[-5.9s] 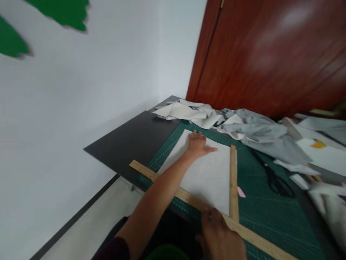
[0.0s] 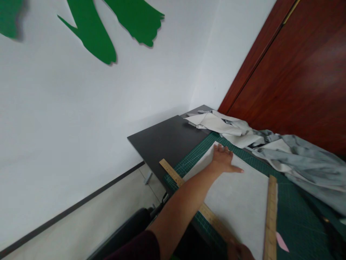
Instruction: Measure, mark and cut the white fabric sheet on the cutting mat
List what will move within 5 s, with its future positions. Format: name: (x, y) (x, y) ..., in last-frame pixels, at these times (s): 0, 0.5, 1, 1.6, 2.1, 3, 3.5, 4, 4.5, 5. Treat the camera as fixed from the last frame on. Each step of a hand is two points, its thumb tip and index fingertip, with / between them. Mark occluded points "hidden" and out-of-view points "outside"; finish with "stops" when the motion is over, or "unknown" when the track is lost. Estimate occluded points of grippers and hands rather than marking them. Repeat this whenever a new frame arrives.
left hand: (245, 173)/(231, 152) (245, 173)/(231, 151) (244, 168)/(238, 149) (273, 222)/(285, 200) (272, 231)/(282, 202) (274, 235)/(282, 202) (273, 234)/(279, 204) (273, 232)/(279, 204) (272, 232)/(279, 204) (273, 228)/(278, 204)

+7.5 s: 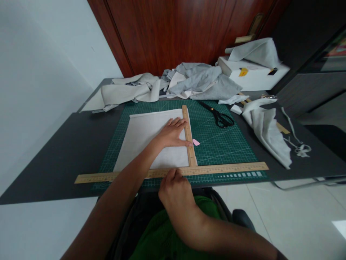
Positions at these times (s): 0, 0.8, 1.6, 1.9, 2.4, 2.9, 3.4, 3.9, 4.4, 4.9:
long wooden ruler: (172, 173) (172, 172) (171, 172) (170, 173) (172, 173) (176, 171) (178, 172) (178, 172) (179, 172) (182, 172)
right hand: (174, 184)/(172, 176) (173, 183)/(170, 177) (169, 183)/(169, 177) (166, 184)/(167, 178) (169, 184)/(169, 177) (166, 175)/(166, 177) (165, 175)/(165, 177) (164, 174)/(164, 176) (164, 174)/(163, 176) (167, 174)/(166, 176)

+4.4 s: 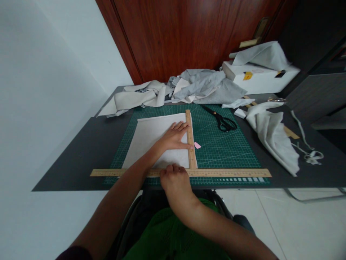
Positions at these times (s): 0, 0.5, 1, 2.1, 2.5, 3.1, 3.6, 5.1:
left hand: (194, 149)/(191, 126) (193, 148)/(191, 126) (193, 148)/(191, 126) (166, 165)/(166, 164) (166, 176)/(168, 178) (170, 180)/(168, 178) (170, 180)/(168, 178) (162, 174)/(168, 173)
right hand: (166, 174)/(165, 175) (169, 174)/(168, 176) (168, 174)/(168, 176) (170, 173)/(169, 173) (171, 175)/(170, 176) (182, 175)/(173, 178) (183, 176)/(173, 178) (171, 174)/(169, 175)

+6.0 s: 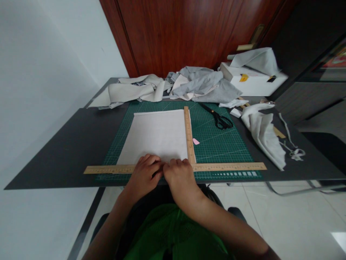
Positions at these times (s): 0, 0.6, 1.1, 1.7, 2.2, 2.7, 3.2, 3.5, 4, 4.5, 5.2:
left hand: (159, 170)/(165, 169) (160, 169)/(164, 170) (160, 169)/(163, 170) (160, 169)/(164, 170) (159, 169)/(165, 168) (160, 170)/(165, 169) (161, 168)/(161, 174) (166, 159)/(157, 166) (189, 123)/(187, 115) (188, 127)/(189, 120) (192, 132)/(190, 120)
right hand: (169, 168)/(167, 170) (170, 169)/(167, 170) (170, 168)/(167, 170) (170, 167)/(168, 169) (170, 168)/(168, 170) (165, 173)/(167, 171) (164, 173)/(163, 170) (164, 174)/(163, 167) (164, 174)/(163, 169) (166, 174)/(167, 169) (168, 174)/(168, 166)

